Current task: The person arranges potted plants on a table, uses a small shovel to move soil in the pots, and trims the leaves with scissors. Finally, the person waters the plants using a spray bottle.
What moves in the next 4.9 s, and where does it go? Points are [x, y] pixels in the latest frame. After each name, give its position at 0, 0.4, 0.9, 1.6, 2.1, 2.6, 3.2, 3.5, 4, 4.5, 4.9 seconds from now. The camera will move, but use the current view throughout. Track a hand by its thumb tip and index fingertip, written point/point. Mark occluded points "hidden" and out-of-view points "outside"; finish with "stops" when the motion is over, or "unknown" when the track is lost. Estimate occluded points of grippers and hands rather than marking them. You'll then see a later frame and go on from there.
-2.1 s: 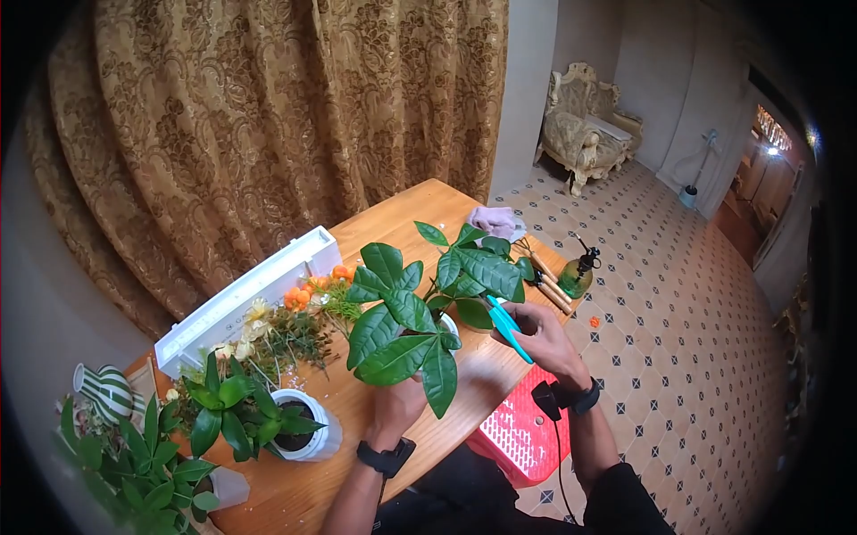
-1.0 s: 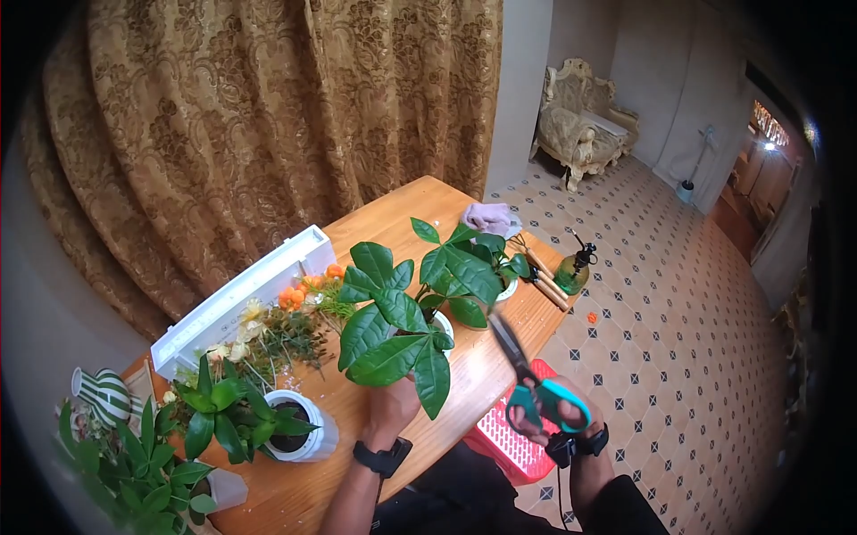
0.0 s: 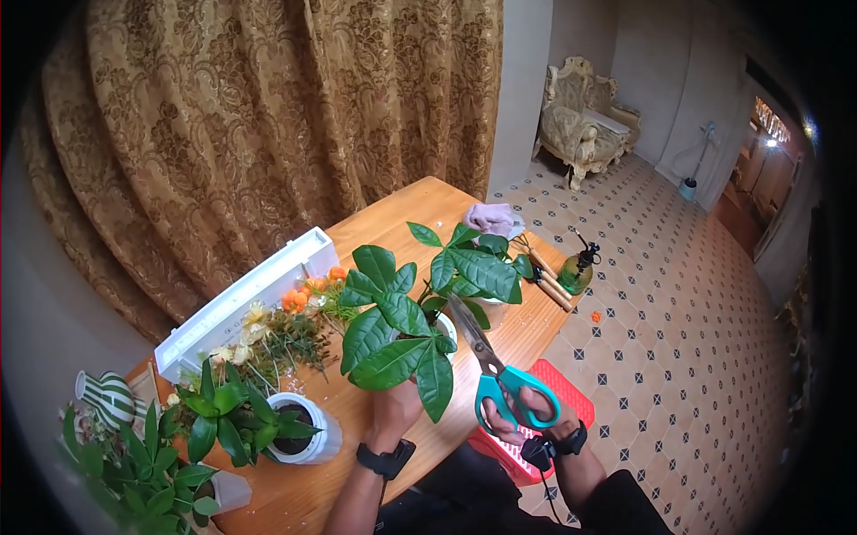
teal-handled scissors: [495, 372] [481, 364] [481, 348] [514, 366] [510, 374] [482, 383] [460, 350] [460, 325] [458, 282] [461, 281] [471, 308]
right hand: [523, 390]/[488, 415] [516, 386]/[477, 409] [522, 365]/[478, 401] [523, 407]/[533, 367] [534, 400]/[548, 363] [521, 405]/[528, 367] [501, 380]/[515, 340] [505, 361]/[521, 326] [506, 327]/[527, 274] [511, 326]/[533, 291] [510, 355]/[537, 320]

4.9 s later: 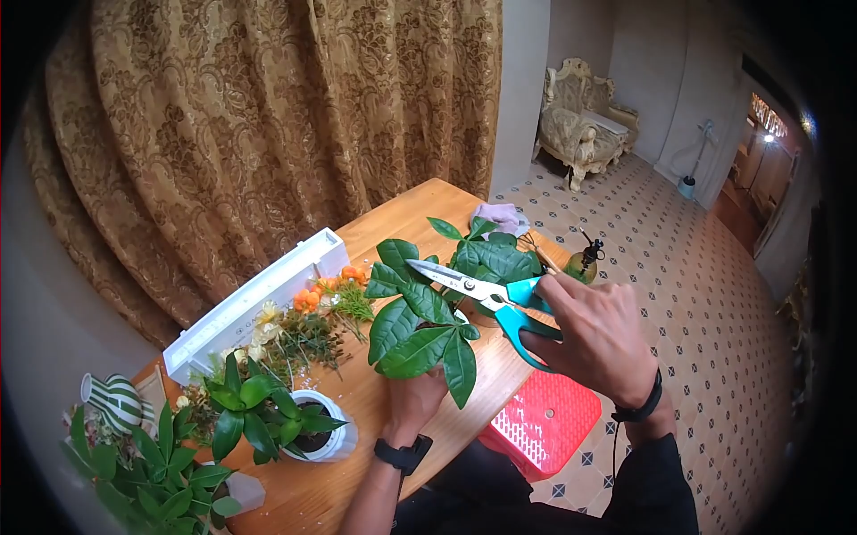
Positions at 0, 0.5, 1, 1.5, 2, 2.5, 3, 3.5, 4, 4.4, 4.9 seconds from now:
teal-handled scissors: [491, 297] [503, 322] [515, 359] [507, 364] [470, 352] [481, 320] [554, 275] [532, 246] [571, 232] [554, 292] [551, 285]
left hand: [466, 363]/[445, 336] [464, 366]/[446, 342] [457, 361]/[449, 354] [457, 362]/[450, 348] [451, 357]/[447, 346] [457, 361]/[446, 344] [466, 366]/[443, 335] stops
right hand: [529, 340]/[554, 306] [539, 361]/[556, 323] [545, 392]/[566, 352] [538, 393]/[558, 360] [506, 383]/[530, 347] [508, 364]/[532, 326] [583, 316]/[599, 280] [571, 275]/[586, 246] [593, 268]/[608, 243] [579, 322]/[592, 286] [574, 307]/[584, 278]

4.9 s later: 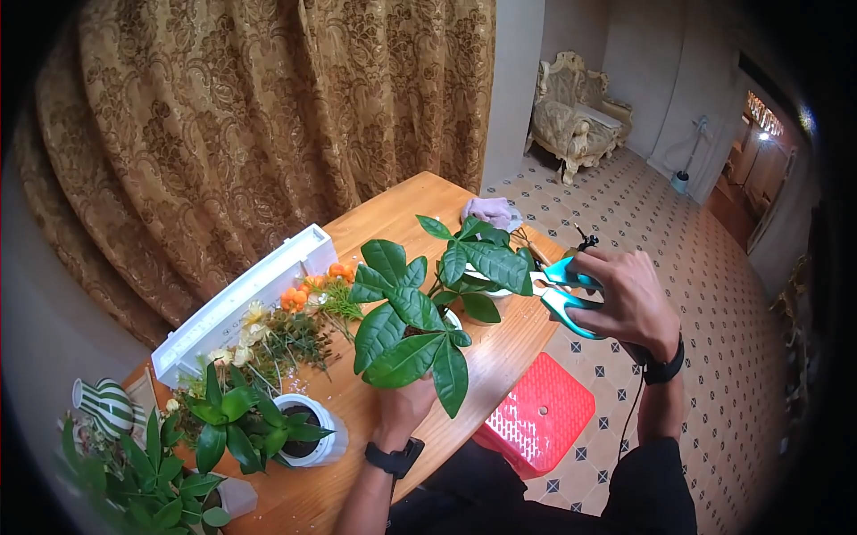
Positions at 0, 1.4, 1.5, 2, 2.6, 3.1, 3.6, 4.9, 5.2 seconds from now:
teal-handled scissors: [546, 286] [588, 362] [578, 388] [485, 465] [372, 441] [362, 437] [367, 425] [353, 429] [356, 425]
left hand: [461, 369]/[433, 337] [447, 361]/[438, 338] [448, 363]/[435, 336] [441, 420]/[405, 384] [249, 467]/[235, 448] [267, 419]/[265, 409] [271, 431]/[268, 418] [266, 429]/[263, 414] [262, 426]/[261, 411]
right hand: [571, 310]/[581, 280] [584, 392]/[589, 370] [576, 420]/[571, 399] [506, 496]/[486, 472] [382, 471]/[389, 457] [378, 469]/[385, 451] [383, 457]/[386, 440] [376, 462]/[368, 432] [373, 456]/[364, 427]

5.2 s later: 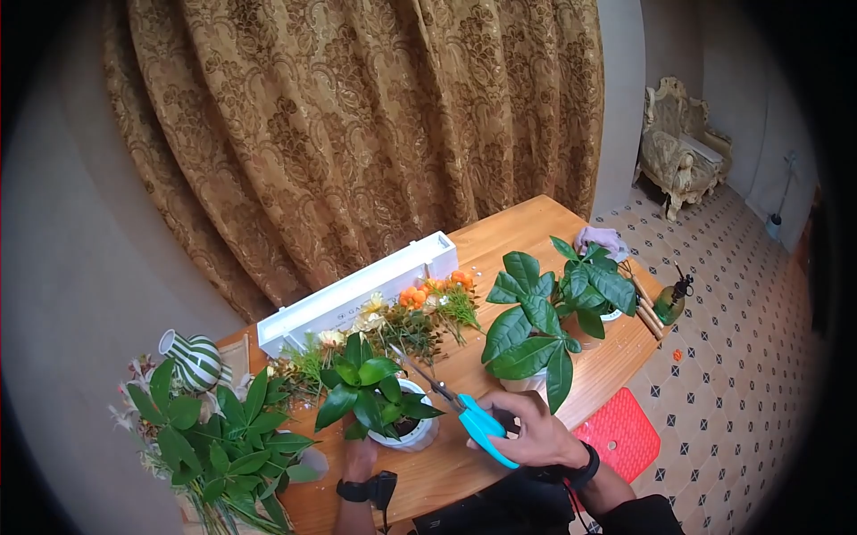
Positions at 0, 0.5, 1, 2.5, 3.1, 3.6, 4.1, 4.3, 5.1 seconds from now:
teal-handled scissors: [465, 411] [427, 373] [434, 372] [409, 465] [421, 457] [446, 469] [457, 482] [461, 487] [488, 502]
right hand: [473, 441]/[469, 414] [436, 403]/[436, 394] [443, 403]/[443, 390] [465, 481]/[419, 512] [459, 482]/[434, 500] [488, 485]/[462, 512] [498, 502]/[461, 511] [502, 504]/[466, 513] [533, 529]/[492, 526]

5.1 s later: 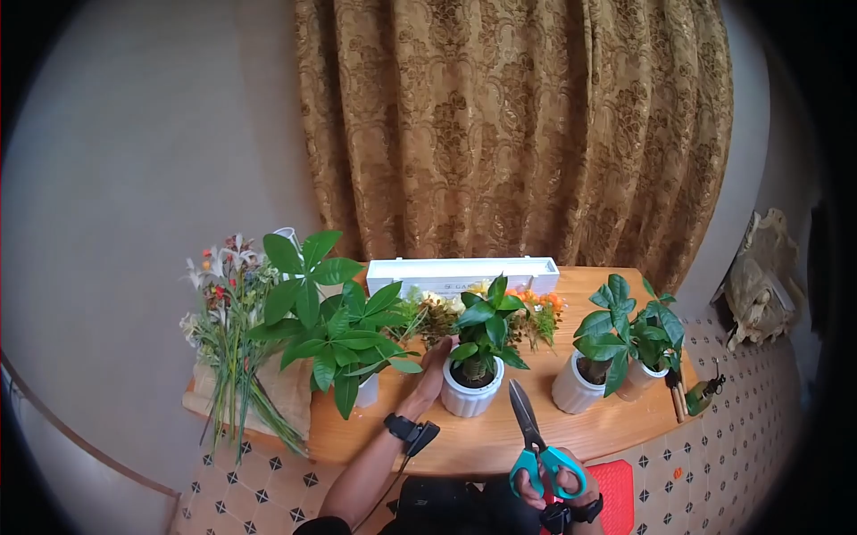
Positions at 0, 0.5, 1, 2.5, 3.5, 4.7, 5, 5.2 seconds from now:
teal-handled scissors: [537, 448] [556, 434] [534, 377] [523, 373] [523, 369] [527, 380] [527, 384] [523, 390]
tall leafy plant in translucent pot: [339, 330] [339, 330] [339, 330] [394, 334] [397, 333] [393, 335] [388, 340] [385, 342]
left hand: [444, 336]/[462, 337] [426, 396]/[423, 384] [364, 397]/[321, 363] [422, 392]/[407, 370] [424, 392]/[410, 369] [425, 396]/[411, 379] [429, 399]/[420, 383] [436, 400]/[429, 388]
right hand: [567, 477]/[522, 480] [568, 477]/[534, 470] [505, 402]/[520, 390] [503, 387]/[508, 382] [503, 387]/[507, 381] [507, 403]/[516, 396] [506, 409]/[514, 399] [503, 415]/[511, 404]

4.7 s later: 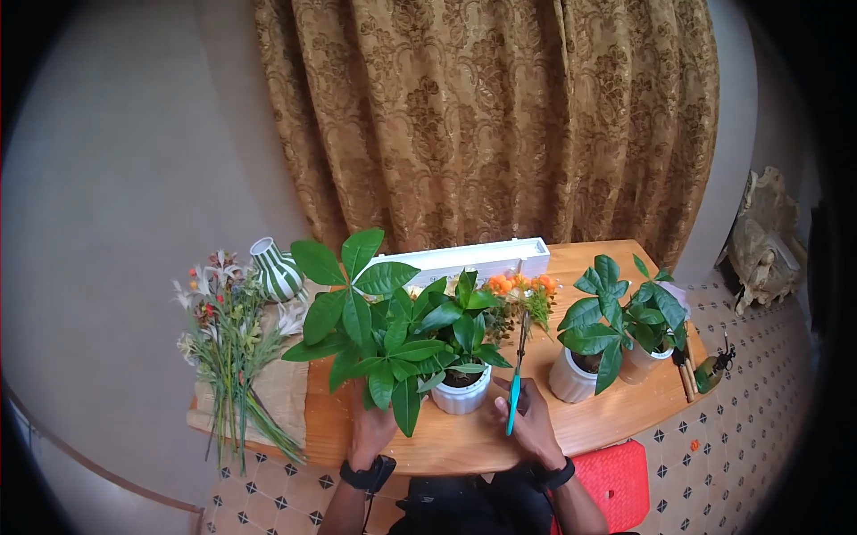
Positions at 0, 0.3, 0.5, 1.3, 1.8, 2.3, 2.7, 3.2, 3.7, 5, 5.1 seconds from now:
teal-handled scissors: [517, 374] [517, 378] [514, 384] [523, 392] [568, 249] [502, 255] [502, 258] [505, 259] [521, 254] [521, 397] [516, 394]
tall leafy plant in translucent pot: [371, 338] [364, 345] [360, 348] [348, 356] [370, 350] [376, 348] [376, 348] [376, 348] [372, 346] [303, 337] [303, 338]
left hand: [412, 398]/[396, 381] [415, 401]/[405, 385] [421, 401]/[415, 389] [396, 408]/[393, 401] [412, 402]/[399, 385] [408, 397]/[403, 385] [415, 401]/[402, 385] [407, 400]/[403, 387] [413, 396]/[401, 376] [355, 385]/[332, 368] [358, 384]/[331, 366]
right hand: [496, 400]/[507, 391] [495, 407]/[506, 394] [493, 413]/[503, 399] [510, 431]/[523, 405] [611, 295]/[619, 254] [544, 270]/[540, 235] [545, 270]/[541, 241] [545, 269]/[542, 239] [560, 267]/[559, 239] [513, 425]/[524, 419] [508, 423]/[519, 418]

